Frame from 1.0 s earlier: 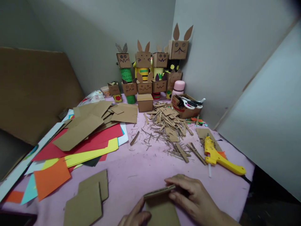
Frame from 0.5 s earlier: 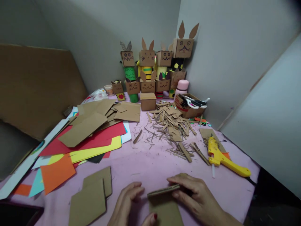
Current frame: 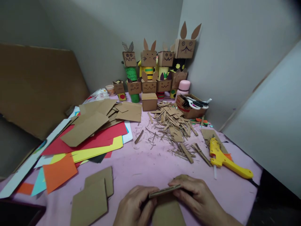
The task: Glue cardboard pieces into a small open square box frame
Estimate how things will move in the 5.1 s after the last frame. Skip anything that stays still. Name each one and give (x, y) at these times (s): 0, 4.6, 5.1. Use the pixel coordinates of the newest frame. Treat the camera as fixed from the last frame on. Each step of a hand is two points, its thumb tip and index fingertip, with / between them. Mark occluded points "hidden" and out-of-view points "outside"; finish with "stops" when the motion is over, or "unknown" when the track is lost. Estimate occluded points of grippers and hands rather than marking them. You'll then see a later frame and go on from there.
right hand: (173, 191)/(166, 192) (195, 176)/(179, 168) (188, 175)/(173, 171)

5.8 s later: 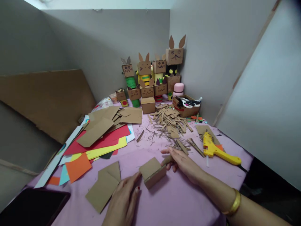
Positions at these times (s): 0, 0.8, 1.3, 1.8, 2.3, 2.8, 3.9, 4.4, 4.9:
L-shaped glued cardboard assembly: (153, 173) (158, 181) (158, 189) stops
small cardboard square: (102, 191) (102, 191) (100, 197) (107, 186) (129, 164) (141, 155) (155, 148) (150, 156) (153, 166)
left hand: (137, 187)/(140, 174) (139, 184)/(147, 172) (118, 196)/(117, 178) (107, 195)/(109, 178) (131, 171)/(130, 156) (144, 164)/(142, 145) (139, 158)/(144, 159) (141, 161)/(145, 158) (145, 170)/(145, 174)
right hand: (169, 147)/(161, 152) (165, 170)/(157, 161) (168, 175)/(162, 170) (166, 173)/(162, 169) (162, 158)/(161, 157) (150, 157)/(151, 165) (158, 147)/(159, 153) (155, 155)/(156, 161) (160, 167)/(161, 173)

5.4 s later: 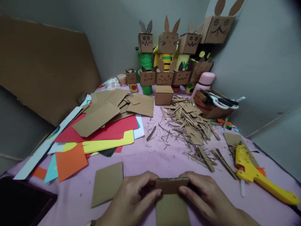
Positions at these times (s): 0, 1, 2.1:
small cardboard square: (172, 185) (170, 185) (166, 179)
left hand: (159, 190)/(160, 192) (158, 193)/(153, 201) (162, 190)/(159, 191)
right hand: (180, 189)/(180, 194) (178, 191)/(183, 196) (237, 174)/(229, 154)

